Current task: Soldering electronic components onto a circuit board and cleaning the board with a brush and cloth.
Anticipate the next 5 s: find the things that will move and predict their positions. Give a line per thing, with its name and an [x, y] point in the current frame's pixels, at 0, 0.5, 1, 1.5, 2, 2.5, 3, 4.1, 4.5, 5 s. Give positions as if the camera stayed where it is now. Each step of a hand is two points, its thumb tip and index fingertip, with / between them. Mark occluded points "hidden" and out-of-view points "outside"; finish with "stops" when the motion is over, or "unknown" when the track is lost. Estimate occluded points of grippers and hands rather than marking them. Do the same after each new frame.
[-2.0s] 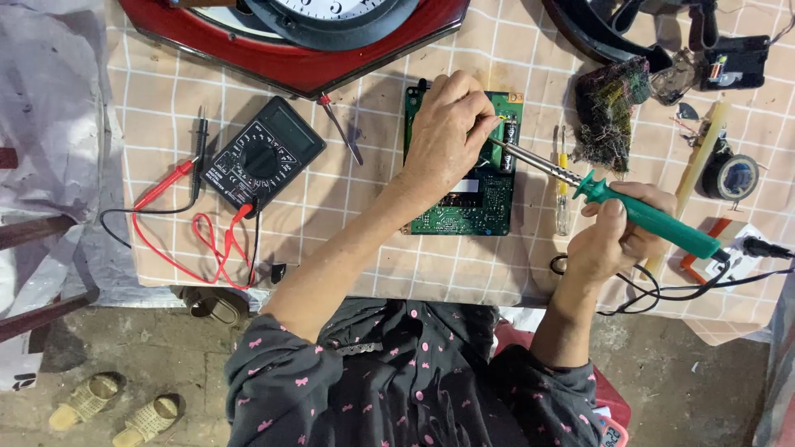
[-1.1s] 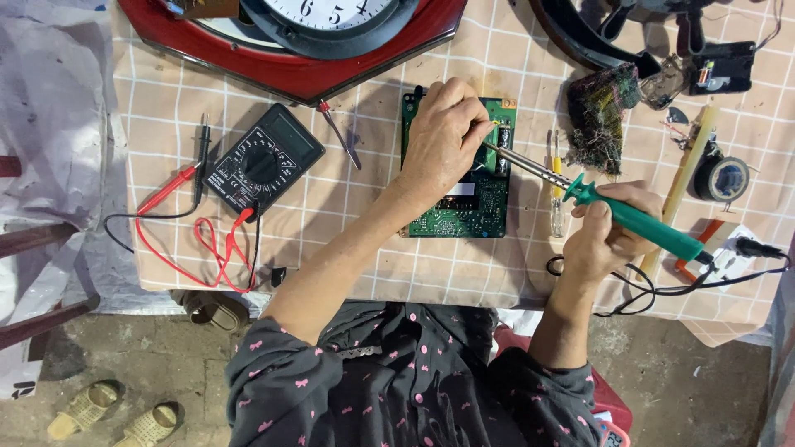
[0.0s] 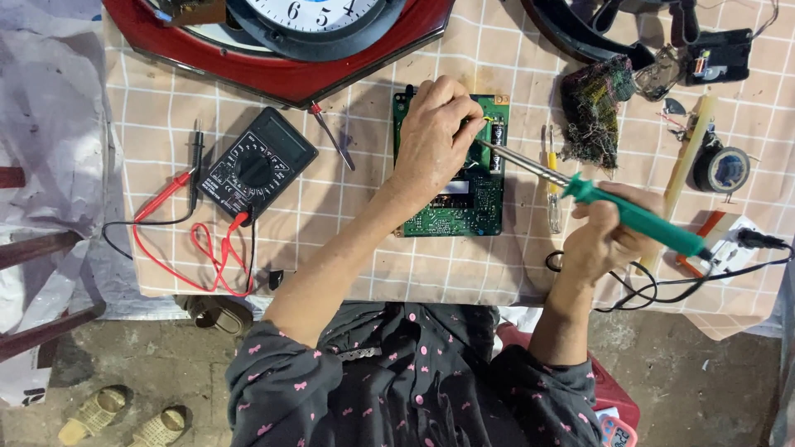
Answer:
green-handled soldering iron: [593, 195] [603, 184] [611, 196] [601, 190] [598, 187] [594, 194] [579, 197] [595, 200] [586, 193] [640, 194]
left hand: [483, 119]/[476, 119] [483, 120]/[478, 117] [483, 118]/[477, 117] [483, 118]/[476, 119] [483, 118]/[476, 119] [483, 118]/[474, 120] [483, 120]/[475, 119] [438, 84]/[444, 89] [423, 88]/[420, 82] [403, 79]/[424, 76]
right hand: [609, 203]/[609, 195] [620, 195]/[618, 182] [629, 199]/[622, 193] [619, 194]/[615, 187] [617, 194]/[612, 184] [612, 200]/[608, 190] [592, 207]/[592, 196] [619, 206]/[612, 195] [607, 199]/[601, 189] [674, 211]/[655, 196]

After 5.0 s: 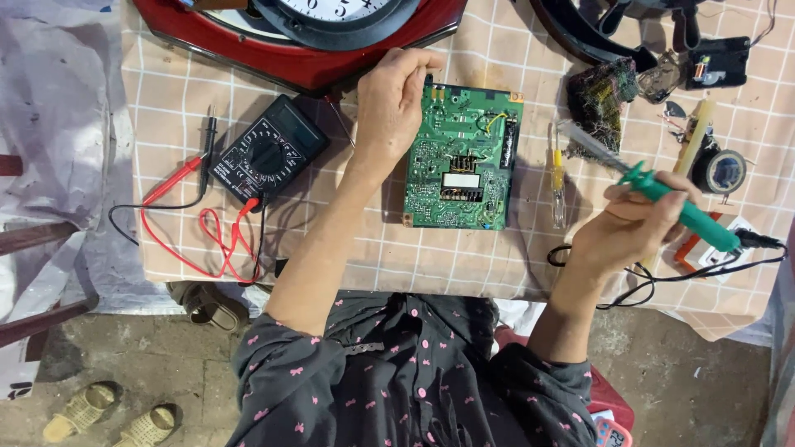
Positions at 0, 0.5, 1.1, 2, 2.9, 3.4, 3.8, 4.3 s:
green-handled soldering iron: [647, 185] [684, 169] [673, 165] [664, 163] stops
left hand: [421, 66]/[441, 64] [433, 76]/[448, 70] [420, 124]/[421, 96] [409, 134]/[413, 127] [423, 146]/[418, 144] [420, 140]/[415, 134] [422, 139]/[418, 132] [428, 137]/[416, 132]
right hand: [681, 199]/[663, 186] [711, 197]/[684, 177] [690, 187]/[672, 166] [569, 194]/[571, 182] [576, 185]/[574, 180] [588, 211]/[585, 205] [589, 215]/[579, 215] [586, 222]/[580, 220]

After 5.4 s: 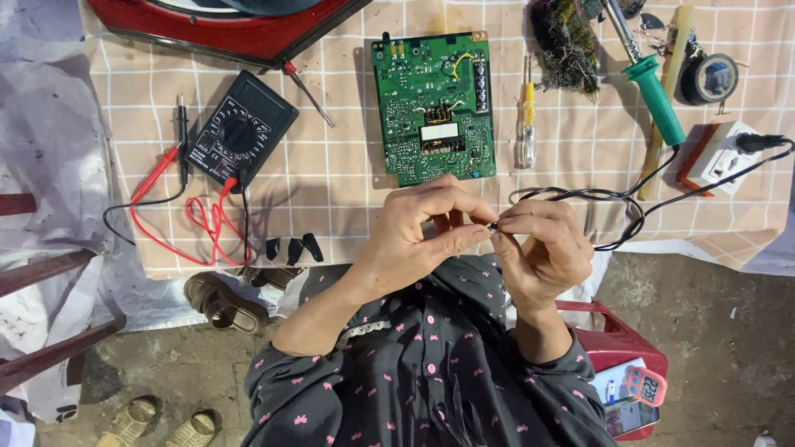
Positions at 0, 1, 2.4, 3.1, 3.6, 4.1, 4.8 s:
green circuit board: [435, 109] [435, 109] [433, 102] [427, 104] [428, 105] [440, 110] [402, 111]
small metal screw: [493, 226] [478, 221] [458, 211] hidden hidden hidden [462, 219]
left hand: [492, 234]/[498, 217] [475, 222]/[475, 216] [429, 141]/[388, 94] [434, 156]/[390, 99] [428, 153]/[389, 102] [432, 157]/[390, 105] [416, 176]/[394, 143]
right hand: [488, 226]/[507, 224] [485, 229]/[492, 226] [458, 208]/[460, 205] [432, 217]/[430, 220] [437, 213]/[438, 214] [452, 212]/[445, 223] [464, 217]/[472, 217]

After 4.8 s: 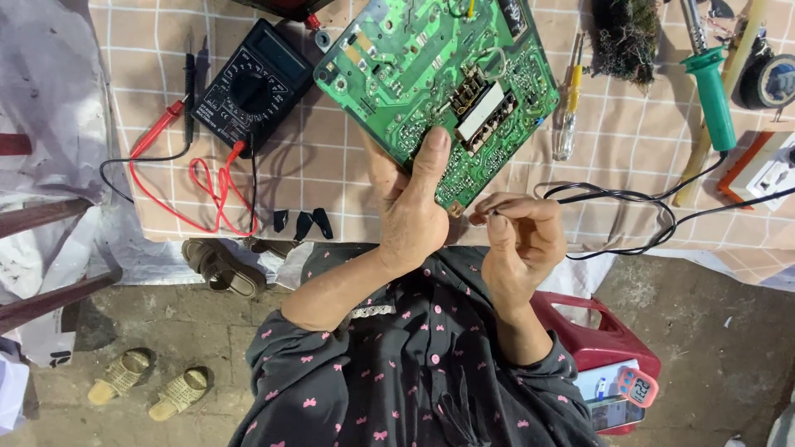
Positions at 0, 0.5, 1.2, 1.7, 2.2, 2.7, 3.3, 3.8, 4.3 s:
green circuit board: [441, 84] [439, 84] [445, 87] [460, 92] [449, 86] [422, 78] [439, 81] [438, 79] [441, 86]
small metal screw: [493, 212] [480, 213] [465, 218] [468, 206] [471, 195] [474, 184] [455, 189] hidden hidden
left hand: [446, 159]/[430, 121] [450, 152]/[445, 123] [462, 155]/[418, 111] [476, 149]/[429, 102] [463, 145]/[411, 109] [437, 145]/[417, 105] [457, 134]/[380, 98] [456, 132]/[397, 100] [446, 121]/[374, 86]
right hand: [496, 211]/[504, 211] [481, 217]/[486, 211] [464, 224]/[477, 217] [463, 195]/[462, 208] [468, 181]/[472, 193] [481, 182]/[478, 183] [467, 180]/[464, 190] [459, 178]/[463, 185] [503, 193]/[506, 188]

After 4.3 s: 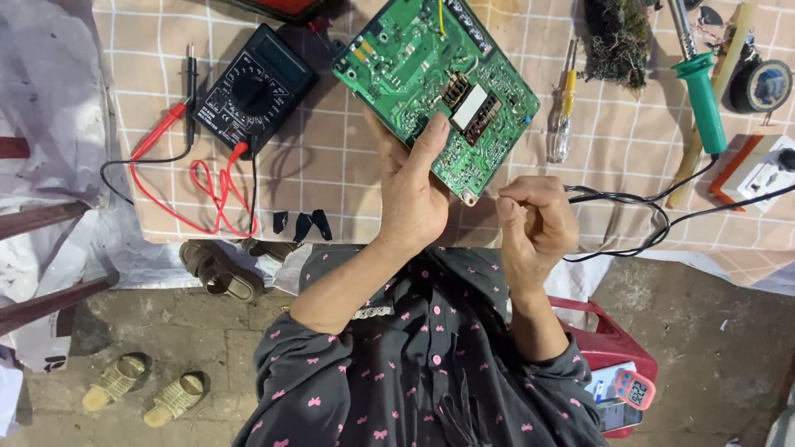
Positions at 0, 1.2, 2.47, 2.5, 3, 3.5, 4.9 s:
green circuit board: [439, 91] [455, 88] [407, 78] [399, 75] [406, 69] [408, 76] [431, 122]
left hand: [443, 124]/[372, 90] [465, 150]/[417, 96] [396, 115]/[363, 73] [387, 110]/[353, 69] [395, 120]/[381, 86] [397, 152]/[376, 124] [421, 194]/[412, 171]
right hand: [500, 194]/[503, 190] [463, 182]/[457, 193] [605, 148]/[594, 139] [620, 146]/[612, 137] [598, 66]/[595, 51] [604, 77]/[601, 67] [553, 159]/[556, 165]

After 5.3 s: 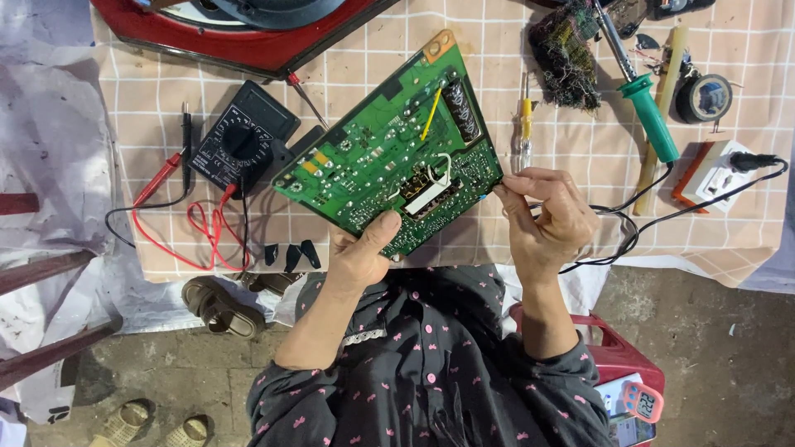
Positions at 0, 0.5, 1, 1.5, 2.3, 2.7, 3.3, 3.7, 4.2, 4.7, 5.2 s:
green circuit board: [397, 154] [401, 148] [414, 149] [433, 164] [448, 173] [447, 178] [446, 184] [449, 184] [421, 172] [417, 161] [420, 159]
small metal screw: [499, 183] [507, 190] hidden hidden [503, 188] [461, 166] [437, 161] [440, 161] [418, 136] [400, 115] [396, 116]
left hand: [401, 214]/[388, 187] [394, 200]/[364, 160] [405, 201]/[384, 164] [432, 219]/[399, 166] [444, 221]/[420, 167] [450, 216]/[429, 162] [450, 219]/[429, 164] [453, 221]/[427, 159] [433, 209]/[419, 167] [432, 190]/[414, 157] [428, 192]/[409, 157]
right hand: [496, 174]/[504, 182] [507, 181]/[511, 191] [532, 187]/[534, 187] [541, 187]/[549, 189] [508, 188]/[518, 188] [461, 162]/[463, 165] [437, 155]/[439, 159] [441, 152]/[446, 156] [409, 129]/[415, 131] [405, 111]/[398, 114] [402, 111]/[394, 110]

